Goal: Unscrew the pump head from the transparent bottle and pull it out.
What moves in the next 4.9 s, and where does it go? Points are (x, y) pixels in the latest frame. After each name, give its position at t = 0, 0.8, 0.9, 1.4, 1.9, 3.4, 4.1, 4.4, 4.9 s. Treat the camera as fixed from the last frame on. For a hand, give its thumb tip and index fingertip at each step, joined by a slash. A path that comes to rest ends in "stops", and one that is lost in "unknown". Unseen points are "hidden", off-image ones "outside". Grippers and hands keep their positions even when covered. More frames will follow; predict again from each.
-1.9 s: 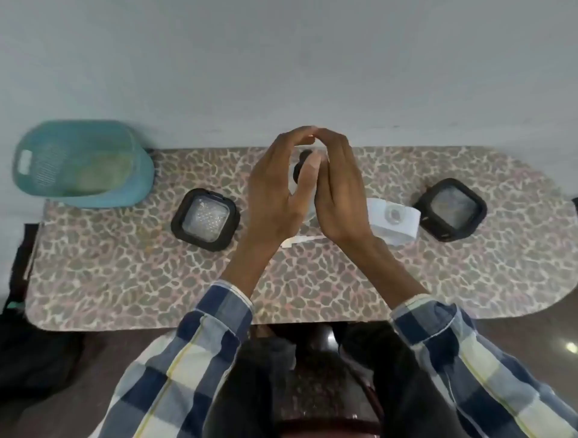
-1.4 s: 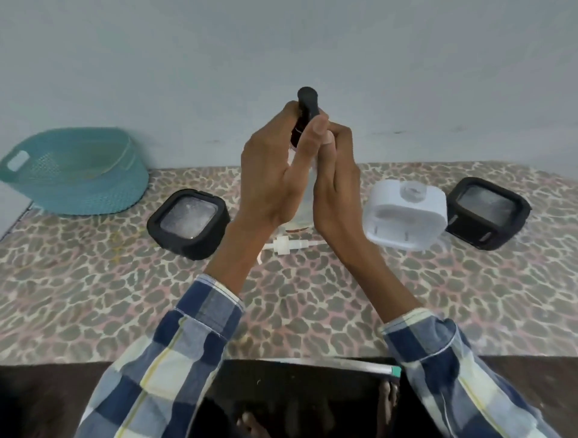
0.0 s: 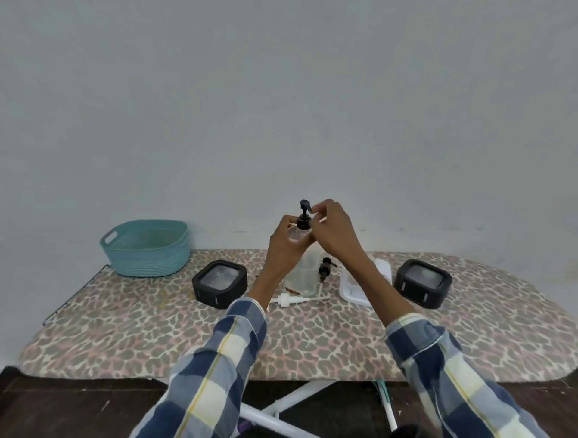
black pump head with long tube: (304, 220) (303, 219) (301, 218) (301, 218) (302, 219) (349, 173) (407, 185) (396, 194) (413, 199)
left hand: (315, 232)/(302, 227) (328, 241)/(308, 224) (323, 241)/(305, 224) (318, 244)/(302, 228) (315, 245)/(302, 229) (333, 242)/(302, 231) stops
right hand: (314, 220)/(313, 212) (297, 224)/(312, 218) (294, 226)/(309, 222) (296, 225)/(302, 219) (300, 227)/(303, 218) (345, 172)/(345, 173) (408, 184)/(396, 186) (397, 192)/(386, 197) (415, 196)/(399, 202)

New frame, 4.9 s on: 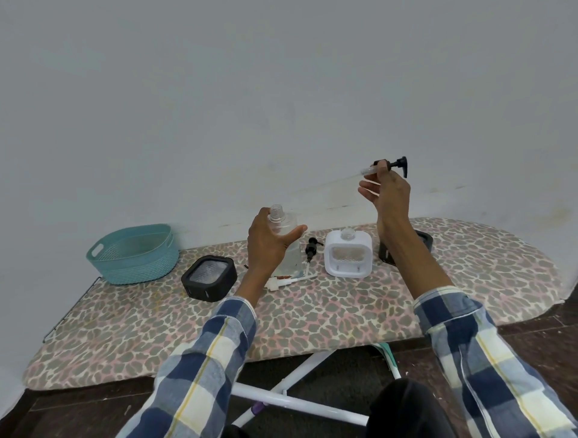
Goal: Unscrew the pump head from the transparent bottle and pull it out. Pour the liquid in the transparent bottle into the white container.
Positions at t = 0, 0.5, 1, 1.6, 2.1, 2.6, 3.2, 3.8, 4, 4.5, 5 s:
transparent bottle: (284, 245) (288, 243) (288, 244) (278, 237) (278, 237) (278, 237) (278, 236) (304, 230) (309, 228) (313, 237) (314, 240)
black pump head with long tube: (380, 167) (394, 201) (372, 231) (361, 238) (348, 248) stops
white square container: (349, 254) (349, 254) (349, 254) (347, 255) (297, 266) (248, 261) (245, 250) (250, 256) (252, 256) (268, 258) (264, 258)
left hand: (305, 224)/(280, 220) (305, 223)/(280, 219) (305, 224)/(280, 218) (305, 224)/(272, 206) (262, 230)/(254, 224) (255, 277)/(246, 266) (248, 261)/(237, 251) (251, 266)/(242, 258) (254, 263)/(239, 255) (263, 267)/(251, 255) (250, 274)/(240, 249)
right hand: (381, 164)/(367, 173) (391, 192)/(386, 205) (368, 229)/(375, 229) (350, 258)/(353, 239) (301, 266)/(306, 245) (259, 257)/(268, 242) (271, 263)/(293, 232) (291, 248)/(313, 220) (304, 249)/(320, 216) (317, 260)/(321, 224) (322, 261)/(320, 225)

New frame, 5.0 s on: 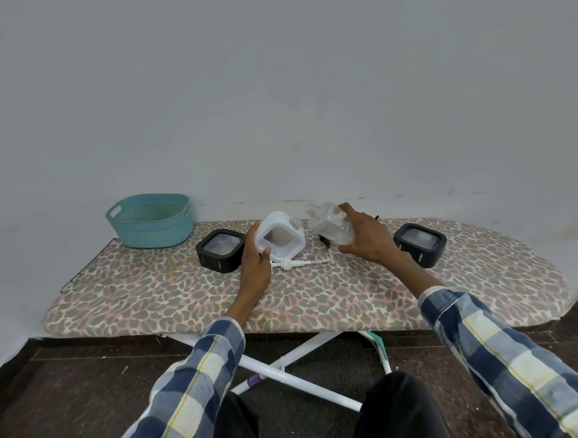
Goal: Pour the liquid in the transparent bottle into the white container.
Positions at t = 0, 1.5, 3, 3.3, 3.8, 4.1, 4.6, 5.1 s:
right hand: (337, 247)/(340, 212) (344, 247)/(333, 210) (344, 242)/(330, 208) (346, 240)/(329, 206) (349, 237)/(329, 204) (351, 235)/(329, 204) stops

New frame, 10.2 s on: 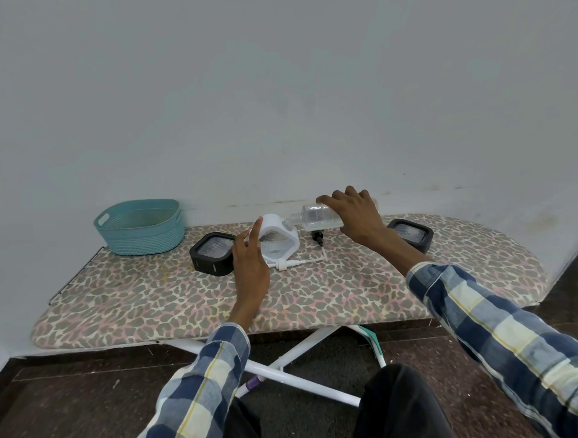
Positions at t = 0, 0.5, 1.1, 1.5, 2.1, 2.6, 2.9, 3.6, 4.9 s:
transparent bottle: (327, 215) (325, 214) (326, 216) (326, 215) (328, 218) (320, 210) (324, 205) (313, 206) (331, 215)
left hand: (254, 250)/(257, 219) (254, 249)/(256, 219) (255, 250)/(257, 219) (255, 250)/(256, 219) (255, 246)/(257, 219) (254, 243)/(254, 219) (253, 242)/(253, 220) (254, 250)/(247, 230) (261, 240)/(246, 233)
right hand: (354, 224)/(324, 203) (353, 220)/(323, 201) (353, 221)/(323, 200) (354, 219)/(323, 200) (350, 227)/(324, 203) (320, 234)/(325, 199) (304, 216)/(330, 192) (289, 215)/(316, 198) (294, 251)/(299, 243)

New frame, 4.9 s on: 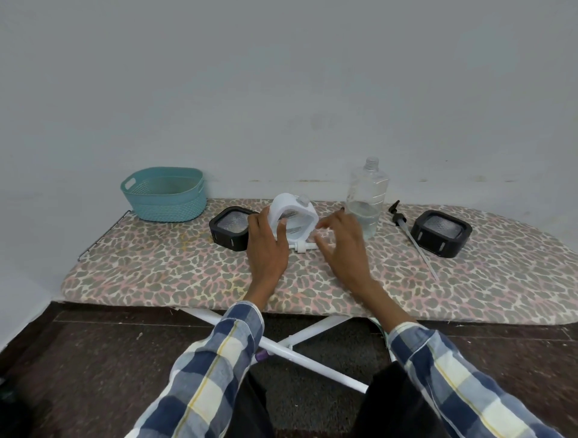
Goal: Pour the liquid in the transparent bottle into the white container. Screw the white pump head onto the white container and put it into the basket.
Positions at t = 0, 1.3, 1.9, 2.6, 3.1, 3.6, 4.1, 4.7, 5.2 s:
white square container: (293, 219) (307, 231) (306, 233) (300, 227) stops
white pump head: (304, 247) (357, 165) (326, 184) (302, 201) stops
left hand: (281, 219)/(267, 210) (286, 225)/(289, 219) (287, 229)/(289, 220) (295, 231)/(280, 215) stops
right hand: (315, 234)/(321, 226) (359, 164)/(358, 161) (326, 184)/(327, 180) (302, 199)/(304, 196) (308, 206)/(304, 191) (301, 208)/(307, 201) (299, 209)/(313, 203) (299, 209)/(304, 199) (300, 208)/(302, 200)

